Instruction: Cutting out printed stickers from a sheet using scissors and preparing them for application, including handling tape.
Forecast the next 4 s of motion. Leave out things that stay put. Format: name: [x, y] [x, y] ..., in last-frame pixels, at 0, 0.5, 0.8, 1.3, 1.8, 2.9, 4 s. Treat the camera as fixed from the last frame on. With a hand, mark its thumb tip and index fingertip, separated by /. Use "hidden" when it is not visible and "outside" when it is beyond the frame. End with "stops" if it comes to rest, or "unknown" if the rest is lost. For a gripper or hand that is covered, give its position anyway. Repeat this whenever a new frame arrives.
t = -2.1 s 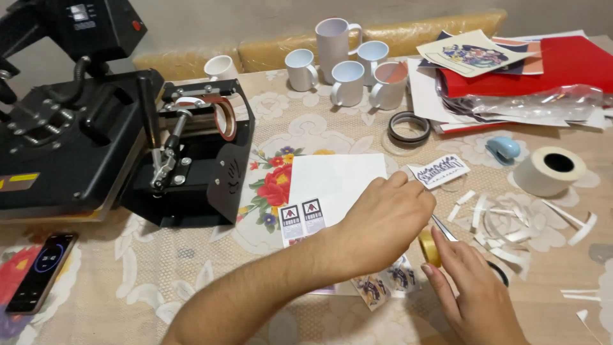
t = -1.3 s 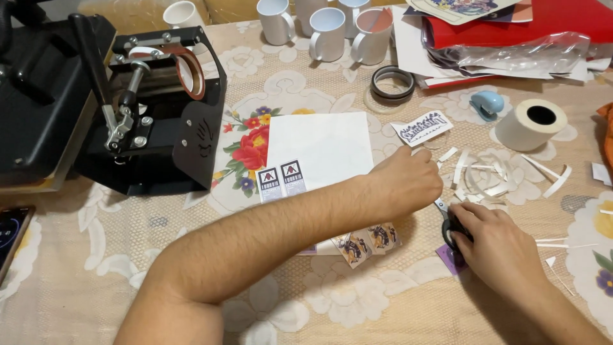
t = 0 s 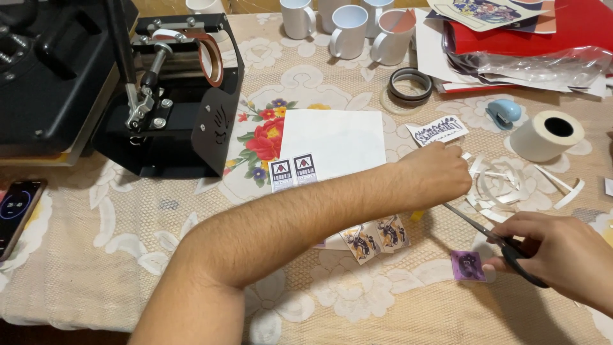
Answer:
black-handled scissors: [495, 239] [506, 238] [503, 230] [503, 229] [488, 224] hidden [439, 189]
small yellow tape roll: [418, 214] [421, 212] [422, 212] [422, 210] [422, 207] [425, 173] [425, 173]
left hand: [449, 197]/[447, 190] [452, 192]/[448, 188] [454, 188]/[450, 190] [460, 188]/[457, 188] [456, 184]/[450, 188] [384, 216]/[383, 202] [319, 219]/[330, 221]
right hand: [486, 267]/[494, 243] [501, 267]/[511, 236] [493, 259]/[505, 230] [494, 259]/[505, 231] [492, 250]/[492, 226] [422, 214]/[409, 193] unknown

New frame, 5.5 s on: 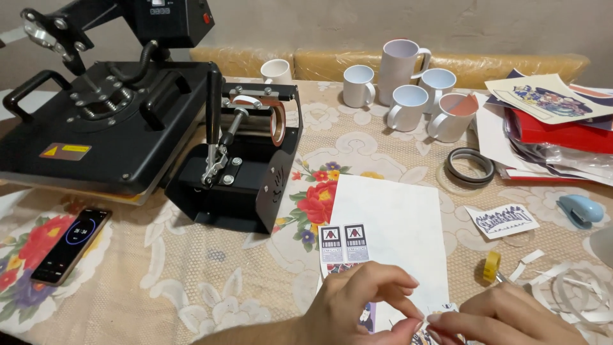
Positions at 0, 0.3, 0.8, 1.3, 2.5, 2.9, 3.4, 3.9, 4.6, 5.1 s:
left hand: [415, 320]/[411, 283] [409, 318]/[406, 269] [417, 326]/[402, 282] [413, 319]/[403, 296] outside/[417, 341] [418, 317]/[415, 309] [412, 315]/[397, 273] [415, 321]/[389, 277] [385, 317]/[378, 306] outside/[424, 343]
right hand: [444, 344]/[430, 323] [444, 327]/[435, 321] [474, 337]/[434, 313] outside/[445, 320] [439, 329]/[426, 332] [430, 330]/[427, 317] [439, 317]/[424, 308] [453, 321]/[435, 311] outside/[482, 340] outside/[480, 343]

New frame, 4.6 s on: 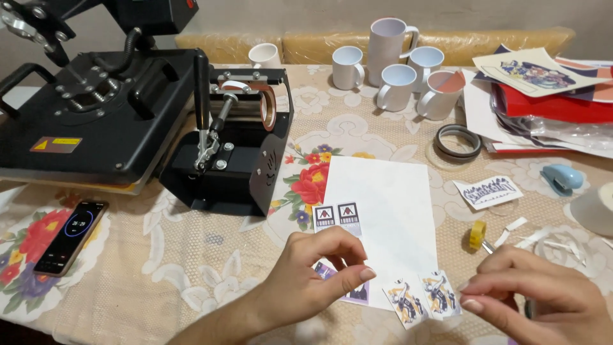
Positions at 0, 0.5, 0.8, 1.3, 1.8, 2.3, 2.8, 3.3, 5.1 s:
orange and navy character sticker: [441, 294] [441, 294] [441, 296] [446, 295] outside outside [432, 344] [427, 341] [423, 283]
left hand: [371, 273]/[366, 264] [424, 315]/[413, 303] [441, 313]/[425, 272] [438, 294]/[447, 287] outside [422, 344]/outside [408, 329]/[428, 336] [411, 327]/[428, 332] unknown
right hand: [464, 301]/[461, 290] [468, 337]/[466, 302] [454, 331]/[467, 284] [452, 328]/[468, 280] outside outside outside outside outside

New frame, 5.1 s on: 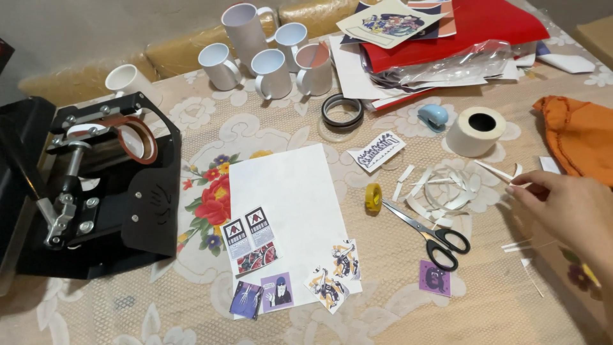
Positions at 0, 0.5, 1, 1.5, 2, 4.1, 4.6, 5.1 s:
black-handled scissors: [426, 233] [426, 233] [426, 233] [426, 233] [429, 234] hidden hidden [438, 304]
short white paper strip: [406, 173] [406, 173] [404, 174] [397, 249] [379, 265] [374, 286] [374, 289] [380, 285]
right hand: [509, 186]/[515, 185] [498, 184]/[492, 178] [408, 172]/[414, 173] [411, 247]/[409, 240] [449, 250]/[436, 231] unknown

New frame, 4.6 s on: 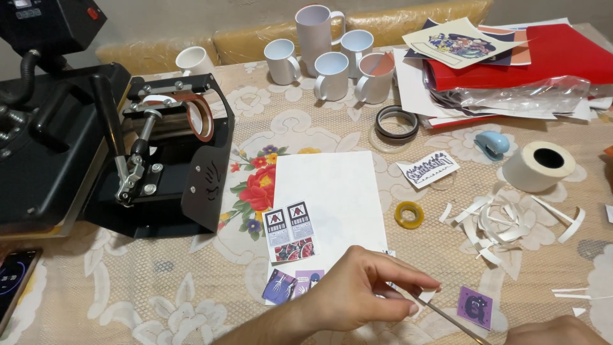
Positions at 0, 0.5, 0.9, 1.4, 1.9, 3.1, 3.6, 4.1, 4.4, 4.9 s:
black-handled scissors: hidden [471, 330] [521, 306] hidden hidden hidden hidden hidden hidden [521, 292]
short white paper strip: [425, 298] [430, 296] [437, 263] [441, 274] [388, 250] [395, 288] [383, 274] [386, 284] [401, 248] hidden
left hand: [416, 309]/[435, 284] [418, 307]/[438, 281] [437, 270]/[443, 250] [440, 289]/[436, 262] [386, 264]/[377, 257] [387, 296]/[390, 292] [383, 281]/[381, 283] [374, 278]/[373, 280] [254, 261]/[258, 265] [207, 259]/[206, 269]

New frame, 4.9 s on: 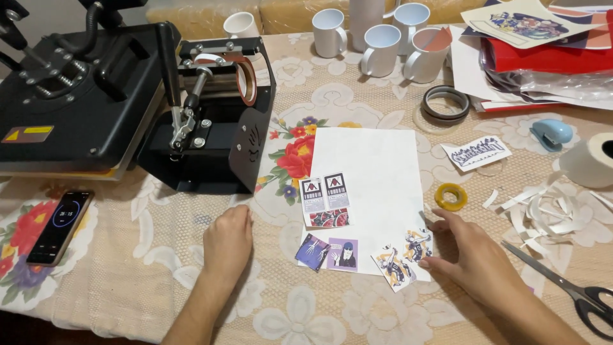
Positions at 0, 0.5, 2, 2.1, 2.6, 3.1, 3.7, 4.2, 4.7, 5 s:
orange and navy character sticker: [394, 267] [402, 275] [417, 252] [418, 251] [402, 245] [397, 246] [399, 251] [397, 251] [373, 233] [386, 247]
orange and navy character sticker: [418, 246] [426, 243] [459, 266] [458, 266] [454, 260] [449, 255] [451, 255] [446, 251] [441, 243] [430, 259]
left hand: [245, 217]/[243, 225] [409, 304]/[396, 258] [396, 276]/[413, 265] [407, 275]/[416, 265] [406, 265]/[385, 226] [408, 267]/[387, 233] [409, 270]/[389, 234] [407, 270]/[387, 235] [383, 247]/[372, 220] [383, 245]/[386, 229]
right hand: [424, 264]/[434, 213] [438, 242]/[450, 208] [432, 259]/[436, 227] [428, 262]/[435, 226] [431, 259]/[444, 226] [430, 261]/[443, 229] [429, 264]/[448, 231] [431, 264]/[449, 226] [433, 250]/[439, 209] [431, 265]/[444, 217]

